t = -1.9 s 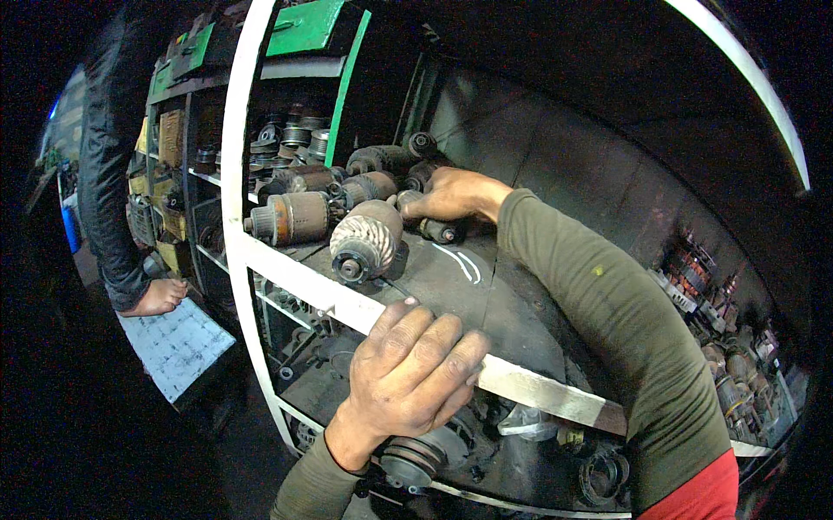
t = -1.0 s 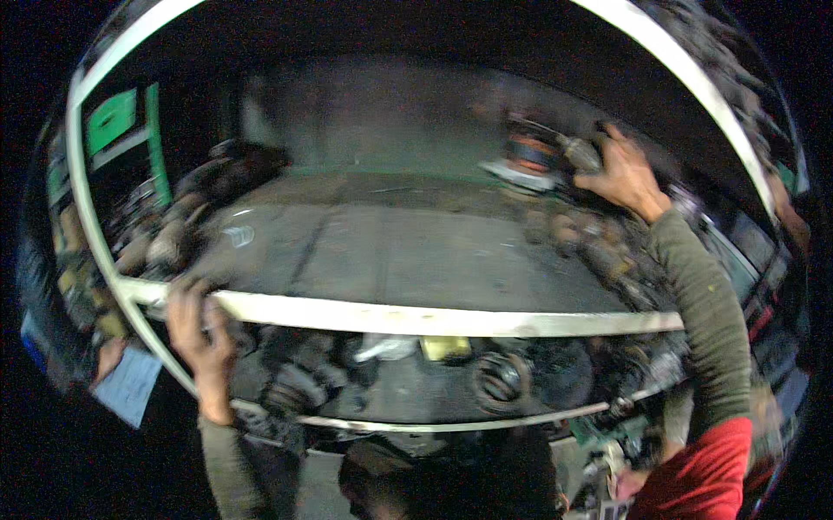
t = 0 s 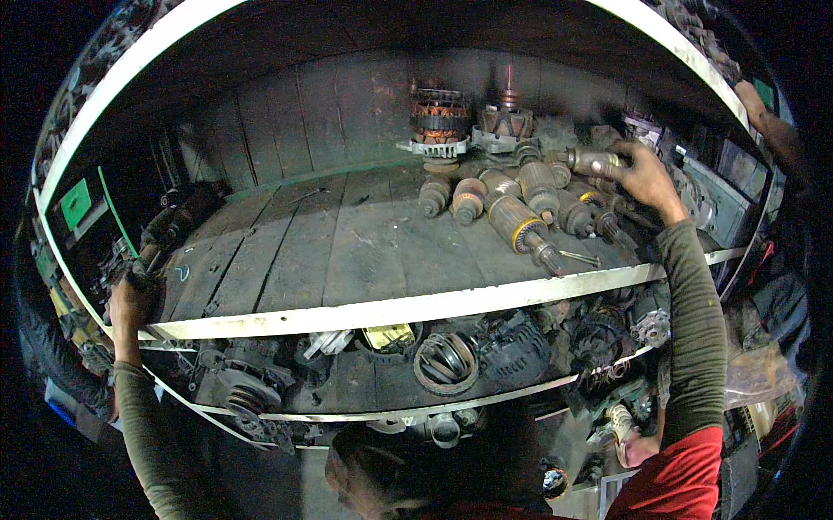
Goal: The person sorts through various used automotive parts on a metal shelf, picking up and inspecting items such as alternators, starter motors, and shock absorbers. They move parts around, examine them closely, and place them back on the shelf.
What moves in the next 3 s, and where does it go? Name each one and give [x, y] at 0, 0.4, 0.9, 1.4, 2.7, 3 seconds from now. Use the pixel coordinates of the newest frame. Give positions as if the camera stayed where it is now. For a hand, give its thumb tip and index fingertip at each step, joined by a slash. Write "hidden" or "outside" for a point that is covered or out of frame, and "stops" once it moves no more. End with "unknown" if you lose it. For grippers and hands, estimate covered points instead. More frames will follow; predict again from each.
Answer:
slim grey armature with long shaft: [595, 164] [631, 183] [637, 173] hidden hidden hidden
large armature with white twisted windings: [138, 276] [125, 245] [408, 222] hidden [485, 235] [485, 235]
stout tan armature with orange band: [117, 304] [117, 304] [117, 304] hidden [118, 303] [103, 267]
left hand: [148, 289]/[130, 278] [134, 237]/[120, 231] [429, 226]/[389, 200] [508, 222]/[485, 188] [124, 303]/[115, 298] [114, 263]/[104, 261]
right hand: [601, 168]/[617, 147] [621, 198]/[648, 184] [637, 223]/[645, 207] [646, 225]/[652, 210] [598, 233]/[602, 203] [584, 223]/[587, 191]

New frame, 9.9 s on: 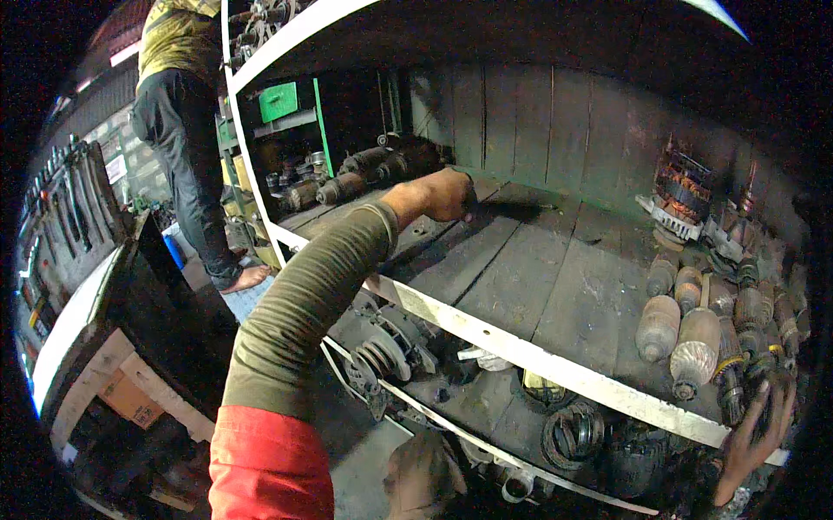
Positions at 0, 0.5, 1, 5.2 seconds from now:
left hand: [461, 214]/[467, 208] [392, 179]/[399, 173] [409, 182]/[414, 175] [244, 329]/[251, 331]

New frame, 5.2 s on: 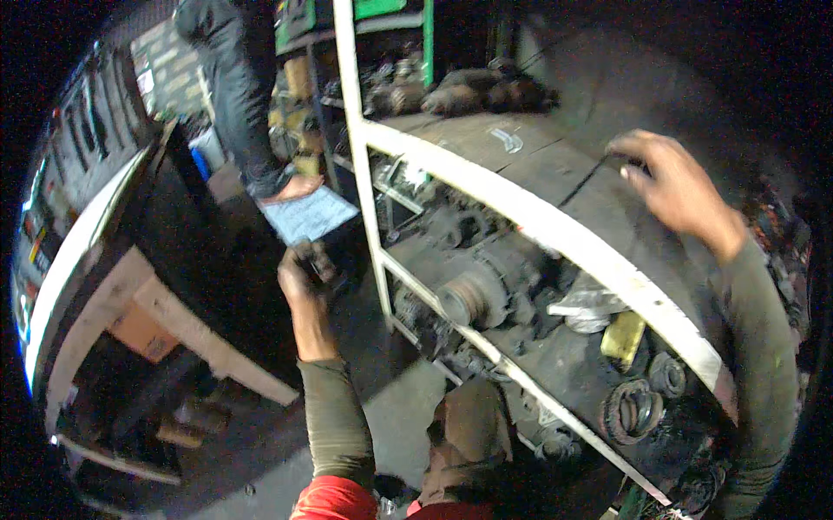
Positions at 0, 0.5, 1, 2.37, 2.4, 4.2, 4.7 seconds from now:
small dark metal part: [312, 264] [325, 449] [348, 422] hidden hidden hidden hidden
left hand: [299, 247]/[308, 249] [329, 447]/[331, 447] [353, 429]/[348, 432] [572, 500]/[591, 483] [568, 497]/[588, 480] [362, 430]/[357, 426] [336, 453]/[325, 443]

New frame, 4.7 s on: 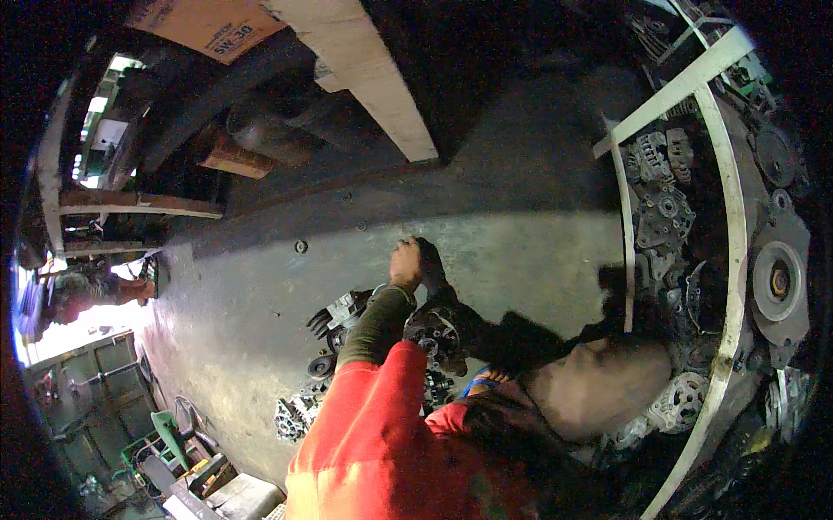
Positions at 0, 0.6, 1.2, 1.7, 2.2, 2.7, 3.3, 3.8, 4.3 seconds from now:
left hand: [415, 258]/[409, 240] [596, 483]/[594, 477] [611, 480]/[609, 464] unknown

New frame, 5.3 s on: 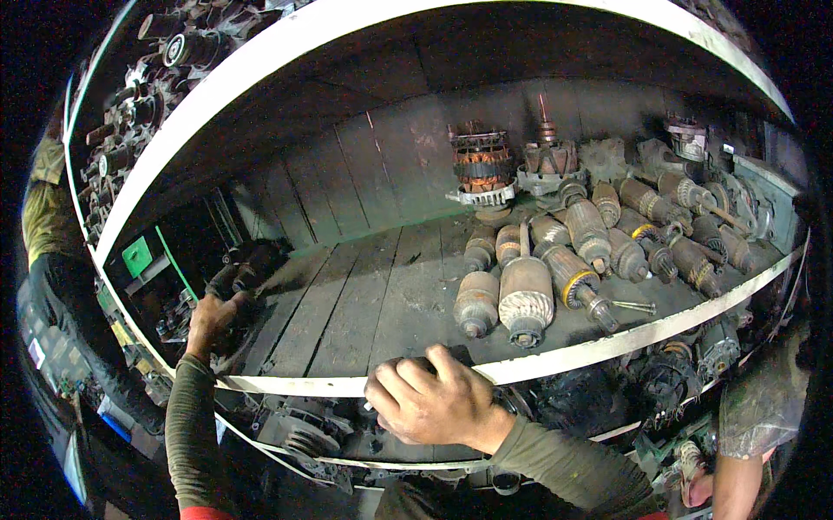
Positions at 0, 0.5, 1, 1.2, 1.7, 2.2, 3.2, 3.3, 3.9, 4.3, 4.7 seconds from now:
large ribbed armature with cream band: [232, 325] [301, 323] [352, 337] [381, 322] [409, 311] [403, 323] stops
rusty brown armature: hidden [354, 294] [444, 293] [450, 284] [449, 276] [449, 267] stops
small dark armature: [231, 258] [231, 258] [231, 258] [231, 258] [231, 258] [231, 262] [241, 270] [235, 277] [223, 288] [227, 281] [427, 188]
left hand: [248, 291]/[231, 286] [332, 277]/[304, 268] [367, 356]/[335, 320] [405, 334]/[361, 309] [461, 338]/[436, 313] [245, 272]/[228, 266] [238, 269]/[231, 271] [229, 279]/[220, 283] [246, 295]/[242, 292] [240, 278]/[235, 274] [437, 190]/[408, 204]
right hand: [383, 404]/[389, 389] [393, 401]/[382, 372] [415, 276]/[423, 268] [433, 268]/[447, 258] [412, 268]/[402, 248] [397, 376]/[405, 308] [414, 359]/[401, 315] [405, 367]/[403, 308] [394, 373]/[406, 315] [371, 378]/[387, 330] [410, 375]/[412, 333]

